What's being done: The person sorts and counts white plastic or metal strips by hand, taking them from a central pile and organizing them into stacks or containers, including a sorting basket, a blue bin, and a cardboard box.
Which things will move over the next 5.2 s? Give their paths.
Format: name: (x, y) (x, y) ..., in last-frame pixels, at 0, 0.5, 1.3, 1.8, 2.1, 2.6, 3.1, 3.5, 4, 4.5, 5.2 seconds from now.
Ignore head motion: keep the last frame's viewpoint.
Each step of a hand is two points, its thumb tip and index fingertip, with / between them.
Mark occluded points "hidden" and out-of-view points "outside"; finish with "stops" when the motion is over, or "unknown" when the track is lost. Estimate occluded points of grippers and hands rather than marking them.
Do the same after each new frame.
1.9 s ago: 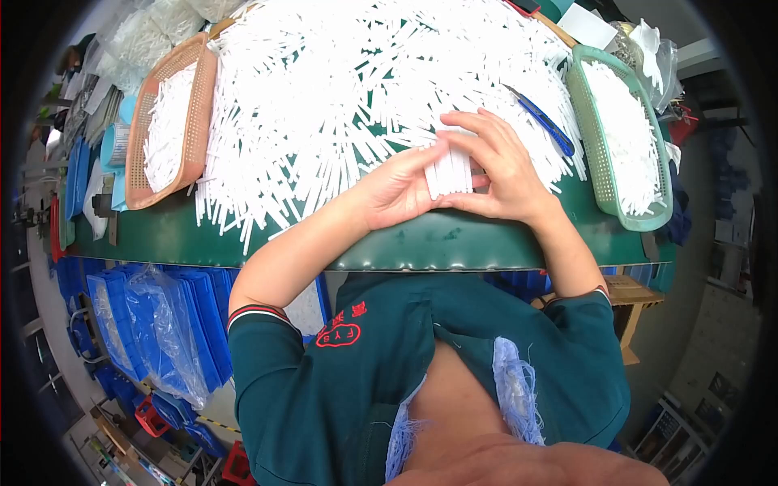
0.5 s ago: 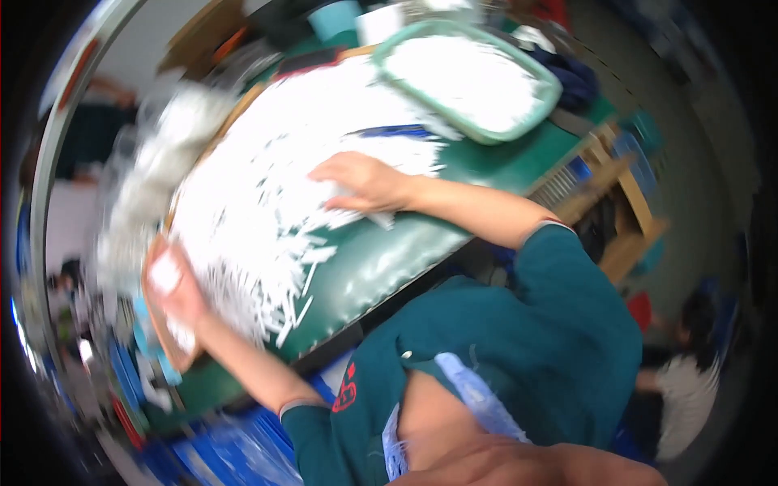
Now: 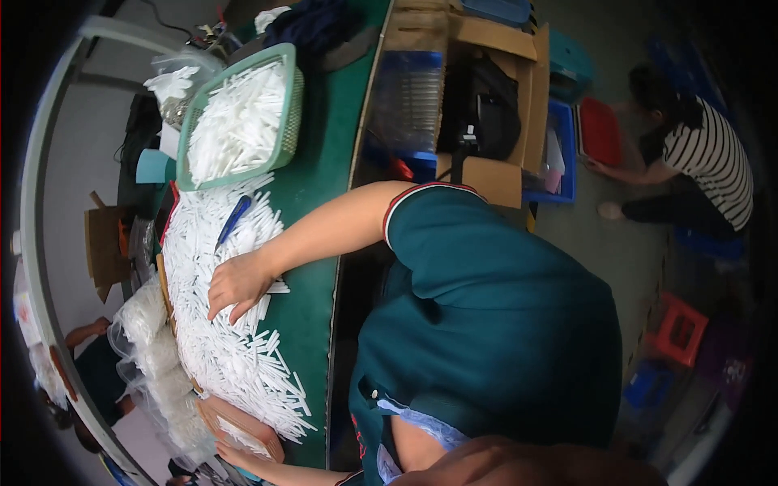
left hand: (210, 427)/(211, 423) (218, 319)/(208, 312) (262, 335)/(237, 329) (319, 379)/(275, 385) (287, 342)/(243, 351) (228, 281)/(205, 273) (227, 292)/(221, 283) (254, 280)/(216, 276) (236, 279)/(230, 283) (227, 302)/(213, 301) (217, 295)/(225, 291)
right hand: (237, 325)/(214, 319) (215, 318)/(194, 310) (228, 284)/(203, 278) (262, 307)/(223, 301) (305, 320)/(262, 319) (273, 316)/(238, 309) (293, 345)/(261, 349) (289, 340)/(269, 342) (293, 345)/(269, 343) (300, 366)/(276, 362) (231, 322)/(189, 291)

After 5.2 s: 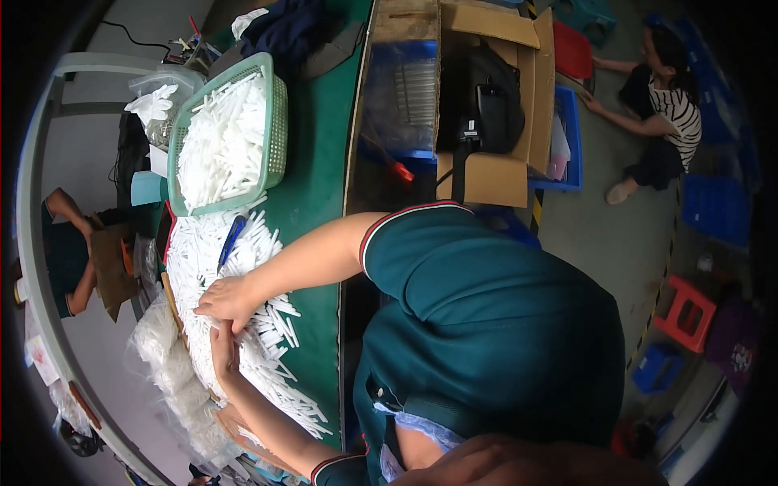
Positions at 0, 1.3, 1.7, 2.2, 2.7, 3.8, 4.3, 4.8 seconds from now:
bundle of white strips: hidden hidden hidden hidden (226, 318) (260, 316) (268, 316) (274, 312)
left hand: (224, 313)/(232, 307) (209, 313)/(210, 307) (211, 308)/(216, 304) (225, 313)/(228, 308) (234, 303)/(239, 296) (254, 315)/(257, 294) (271, 324)/(262, 296) (281, 320)/(269, 292)
right hand: (240, 337)/(196, 310) (248, 339)/(191, 316) (248, 339)/(196, 325) (255, 341)/(204, 325) (256, 332)/(211, 319) (259, 307)/(218, 300) (268, 308)/(240, 304) (271, 312)/(239, 306)

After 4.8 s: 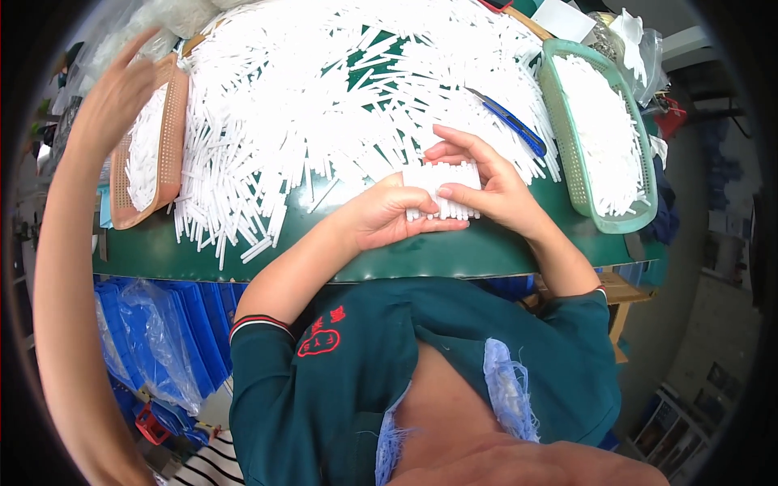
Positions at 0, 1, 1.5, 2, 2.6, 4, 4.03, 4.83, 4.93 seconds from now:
left hand: (435, 204)/(457, 175) (437, 198)/(456, 172) (436, 196)/(457, 167) (431, 187)/(452, 158) (434, 215)/(463, 173) (430, 185)/(460, 164) (430, 186)/(459, 164) (434, 186)/(459, 166) (435, 180)/(458, 166)
right hand: (448, 192)/(437, 128) (453, 190)/(444, 131) (456, 183)/(448, 128) (467, 178)/(471, 110) (452, 200)/(441, 137) (460, 195)/(445, 153) (461, 195)/(444, 153) (466, 185)/(445, 136) (468, 177)/(446, 133)

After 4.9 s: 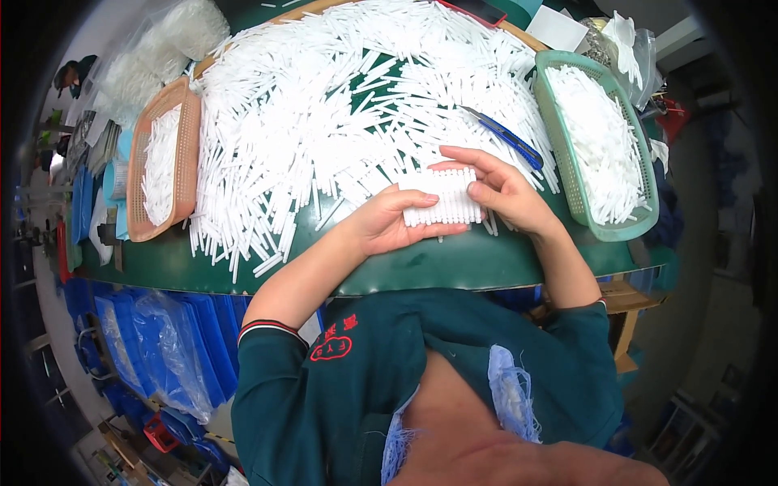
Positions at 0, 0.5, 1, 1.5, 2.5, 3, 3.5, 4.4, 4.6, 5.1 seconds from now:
bundle of white strips: (439, 197) (423, 190) (421, 199) (424, 204) (420, 202) (419, 198) (429, 205) (436, 212) (434, 212) (448, 212)
left hand: (434, 197)/(457, 182) (414, 198)/(445, 168) (410, 211)/(440, 180) (410, 217)/(446, 186) (381, 160)/(446, 177) (346, 139)/(440, 163) (367, 145)/(456, 168) (382, 152)/(465, 181) (385, 153)/(466, 184) (382, 149)/(473, 184)
right hand: (464, 192)/(443, 151) (468, 178)/(447, 129) (445, 208)/(426, 152) (452, 210)/(432, 158) (458, 208)/(436, 153) (466, 179)/(441, 146) (427, 211)/(427, 149) (433, 219)/(414, 176) (422, 214)/(413, 171) (527, 133)/(512, 114)

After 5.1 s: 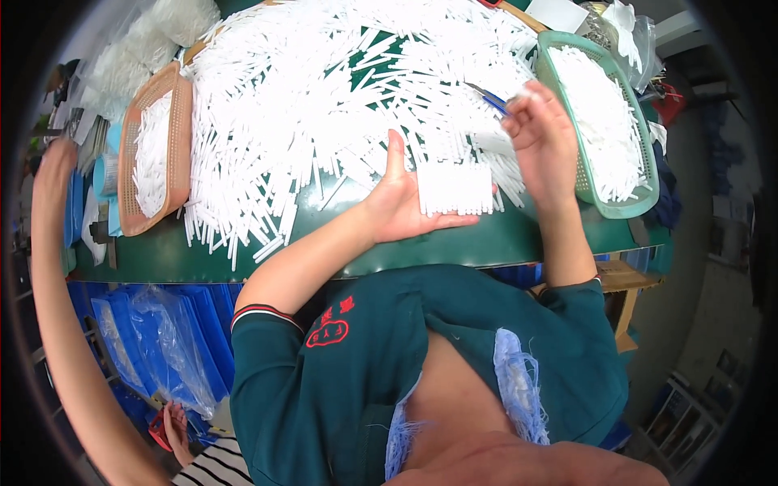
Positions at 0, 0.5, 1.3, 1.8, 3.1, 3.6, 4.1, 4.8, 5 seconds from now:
bundle of white strips: (455, 188) (443, 172) (442, 167) (443, 168) (441, 163) (436, 163) stops
left hand: (386, 125)/(478, 160) (367, 112)/(467, 142) (364, 112)/(456, 137) (367, 110)/(463, 141) (360, 104)/(458, 131) (363, 105)/(465, 135) (360, 104)/(464, 135) (368, 111)/(458, 134) (366, 112)/(458, 132)
right hand: (535, 110)/(520, 91) (508, 149)/(502, 84) (449, 207)/(446, 122) (449, 203)/(445, 120) (473, 188)/(460, 117) (499, 166)/(492, 98) (549, 149)/(515, 78) (452, 191)/(446, 136) (451, 194)/(447, 142)

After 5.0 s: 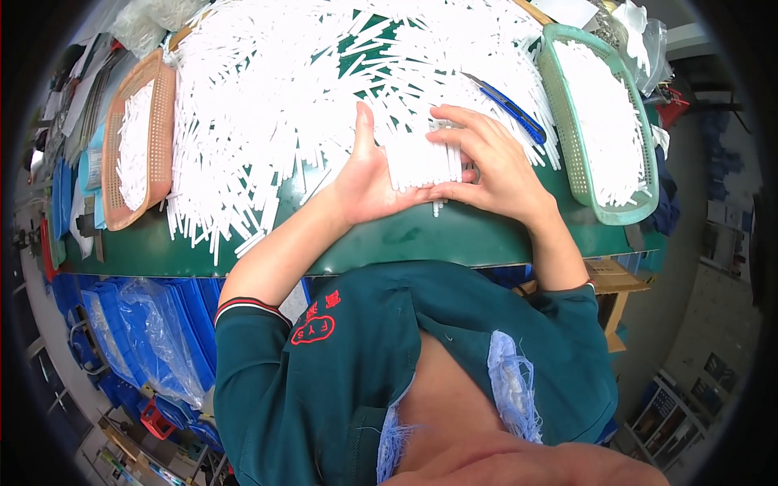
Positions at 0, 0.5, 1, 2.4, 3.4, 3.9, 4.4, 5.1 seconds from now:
right hand: (440, 190)/(439, 136) (451, 184)/(432, 122) (633, 127)/(586, 66) (447, 186)/(432, 132) (423, 204)/(423, 121) (407, 206)/(405, 132) (405, 203)/(400, 137) (444, 195)/(474, 87)

